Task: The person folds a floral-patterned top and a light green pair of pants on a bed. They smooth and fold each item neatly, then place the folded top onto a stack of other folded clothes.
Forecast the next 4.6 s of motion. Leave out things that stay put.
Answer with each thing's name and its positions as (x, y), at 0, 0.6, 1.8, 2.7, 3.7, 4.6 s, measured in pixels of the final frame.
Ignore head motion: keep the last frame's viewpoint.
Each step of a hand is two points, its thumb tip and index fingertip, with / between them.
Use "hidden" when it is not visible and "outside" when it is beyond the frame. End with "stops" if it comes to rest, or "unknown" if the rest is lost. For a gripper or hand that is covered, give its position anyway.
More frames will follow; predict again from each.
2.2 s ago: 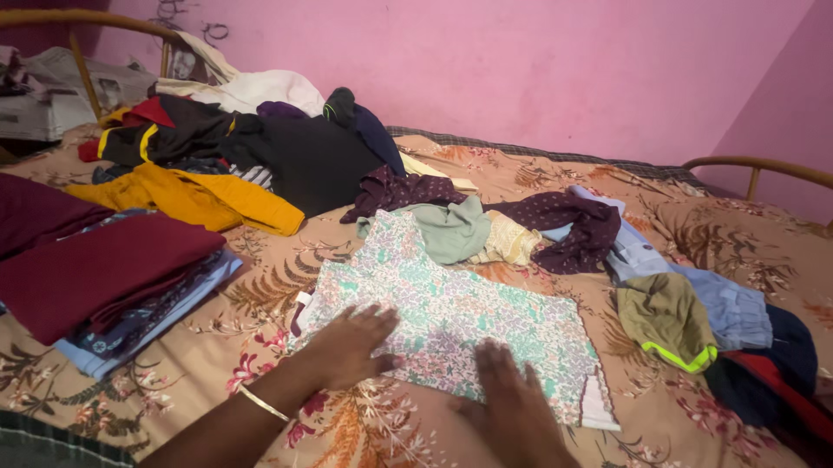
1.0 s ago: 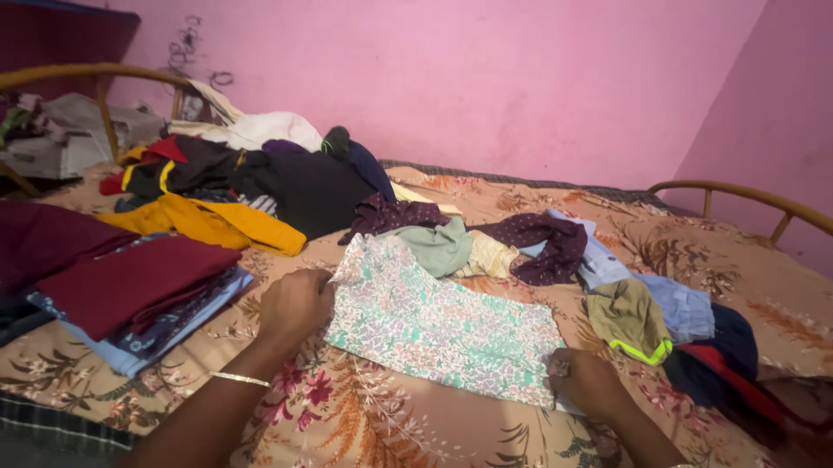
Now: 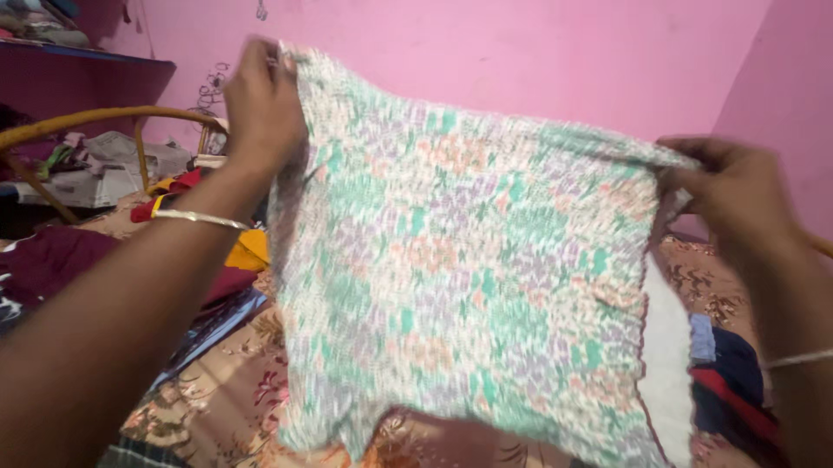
floral-patterned top: (469, 273) (426, 382) (449, 388) (446, 374) (454, 395) (450, 399)
left hand: (287, 58)/(283, 61) (380, 314)/(371, 295) (378, 301)/(364, 297) (376, 278)/(353, 253) (369, 460)/(383, 448) (388, 374)/(371, 341)
right hand: (663, 176)/(660, 148) (432, 362)/(449, 330) (537, 349)/(547, 352) (532, 317)/(531, 307) outside (525, 397)/(555, 369)

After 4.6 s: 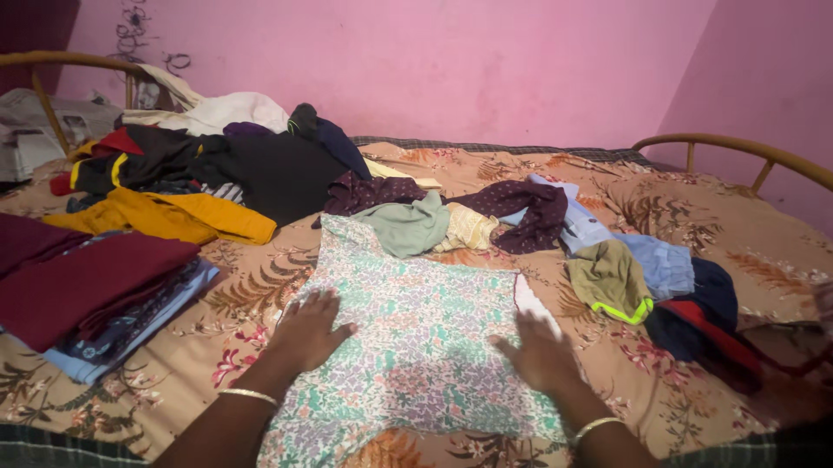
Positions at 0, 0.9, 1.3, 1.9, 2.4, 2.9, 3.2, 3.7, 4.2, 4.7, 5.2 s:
floral-patterned top: (419, 344) (410, 342) (417, 340) (417, 339) (417, 339) (417, 339) (413, 342) (417, 310) (420, 313) (419, 309) (414, 310)
left hand: (354, 325)/(335, 293) (302, 302)/(285, 292) (312, 291)/(293, 268) (403, 314)/(386, 284) (332, 327)/(323, 296) outside/(382, 397) (280, 449)/(331, 397) (314, 293)/(298, 271) (318, 338)/(304, 295) (309, 337)/(305, 307) (384, 354)/(390, 336)
right hand: (493, 337)/(522, 309) (521, 325)/(529, 318) (529, 325)/(543, 320) (499, 336)/(516, 321) (456, 343)/(485, 307) (478, 415)/(494, 356) (542, 441)/(537, 377) (537, 335)/(537, 325) (538, 338)/(545, 315) (541, 316)/(553, 309) (400, 363)/(409, 321)

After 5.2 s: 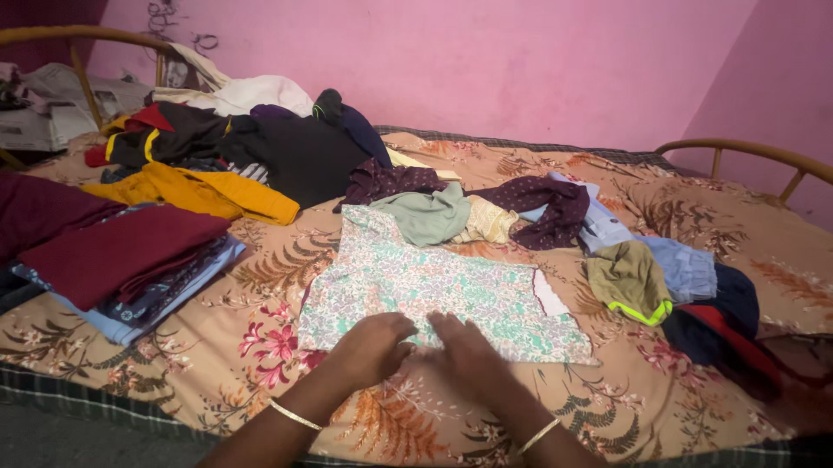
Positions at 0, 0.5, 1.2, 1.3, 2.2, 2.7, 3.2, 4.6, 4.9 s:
left hand: (408, 342)/(413, 326) (384, 343)/(387, 315) (402, 359)/(407, 338) (403, 359)/(407, 340) (423, 369)/(405, 334) (382, 318)/(373, 298) (349, 301)/(326, 264) (321, 312)/(325, 308) (322, 310)/(327, 315)
right hand: (423, 353)/(431, 313) (544, 337)/(567, 313) (471, 321)/(472, 318) (471, 318)/(473, 315) (397, 285)/(403, 282) (371, 288)/(387, 264) (380, 286)/(390, 261) (418, 307)/(407, 306) (417, 303)/(405, 311)

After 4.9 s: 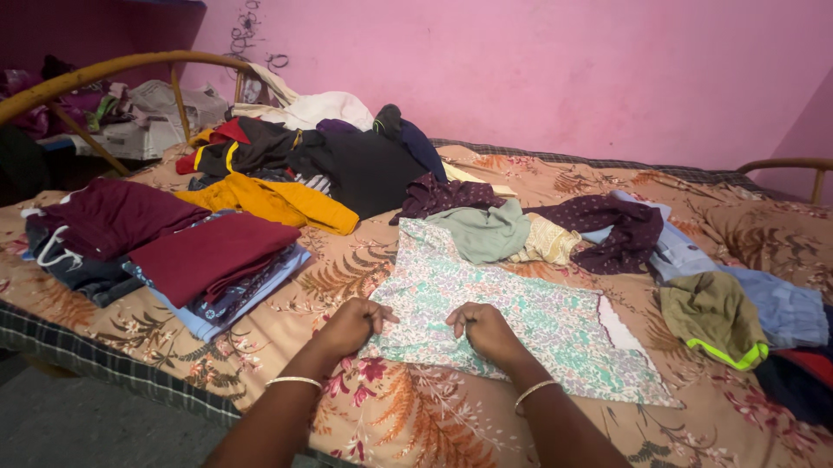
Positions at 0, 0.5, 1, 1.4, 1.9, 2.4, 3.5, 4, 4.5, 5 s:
floral-patterned top: (501, 319) (501, 321) (502, 322) (498, 329) (498, 329) (498, 329) (487, 322) (495, 339) stops
left hand: (373, 326)/(378, 333) (373, 338)/(385, 336) (380, 307)/(393, 289) (428, 375)/(421, 322) (415, 365)/(390, 314) (404, 318)/(386, 286) (407, 251)/(390, 225) (396, 319)/(390, 274) (388, 296)/(392, 272) (384, 314)/(384, 266)
right hand: (470, 327)/(457, 334) (465, 341)/(461, 344) (467, 306)/(457, 308) (397, 354)/(422, 315) (523, 357)/(555, 323) (574, 347)/(603, 327) (576, 307)/(569, 292) (624, 366)/(611, 353) (561, 358)/(552, 334) (565, 353)/(556, 347)

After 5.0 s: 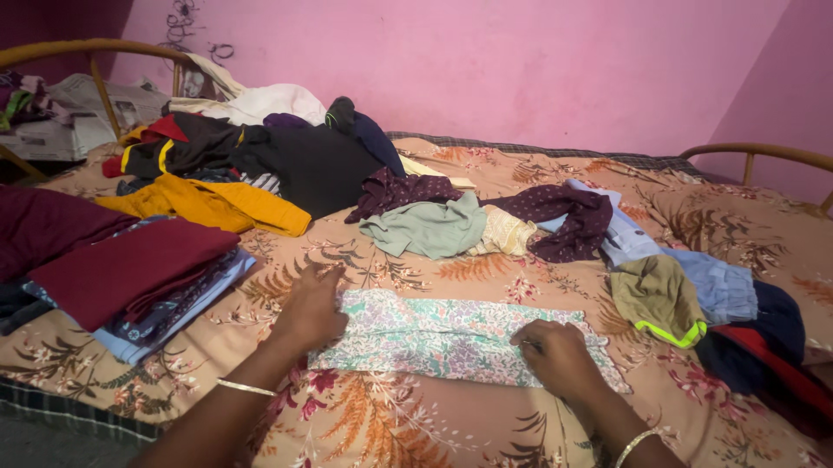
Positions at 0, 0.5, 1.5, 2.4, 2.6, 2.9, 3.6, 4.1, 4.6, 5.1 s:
left hand: (339, 317)/(338, 266) (414, 349)/(400, 307) (433, 333)/(421, 302) stops
right hand: (522, 344)/(514, 339) (423, 336)/(449, 302) (488, 335)/(498, 342) (484, 318)/(516, 299) (530, 324)/(563, 308) (576, 311)/(586, 309) (573, 313)/(583, 314) (438, 322)/(464, 293) (529, 321)/(567, 306) (434, 330)/(460, 297)

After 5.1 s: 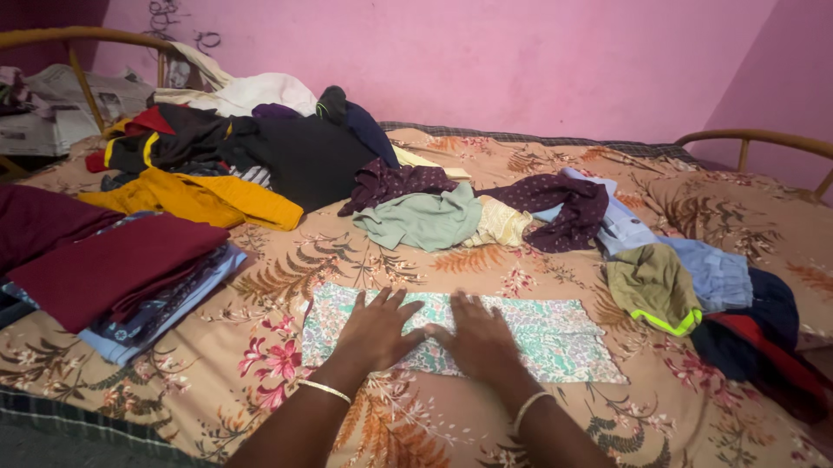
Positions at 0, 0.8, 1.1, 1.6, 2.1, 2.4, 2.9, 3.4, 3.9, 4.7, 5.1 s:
floral-patterned top: (456, 334) (456, 334) (457, 334) (440, 331) (390, 323) (401, 322) (377, 322) stops
left hand: (428, 333)/(417, 301) (420, 330)/(412, 294) (400, 343)/(368, 304) (390, 329)/(369, 297) (351, 288)/(328, 274) (363, 296)/(348, 261) (326, 288)/(319, 260) (376, 332)/(378, 300) (353, 320)/(322, 284) (377, 309)/(373, 289) (391, 337)/(372, 288)
right hand: (429, 327)/(455, 293) (573, 340)/(603, 331) (592, 321)/(591, 334) (512, 278)/(511, 276) (394, 266)/(388, 265) (434, 282)/(431, 277) (401, 342)/(406, 304) (385, 328)/(396, 297) (437, 308)/(461, 308) (386, 315)/(413, 290) (430, 292)/(434, 292)

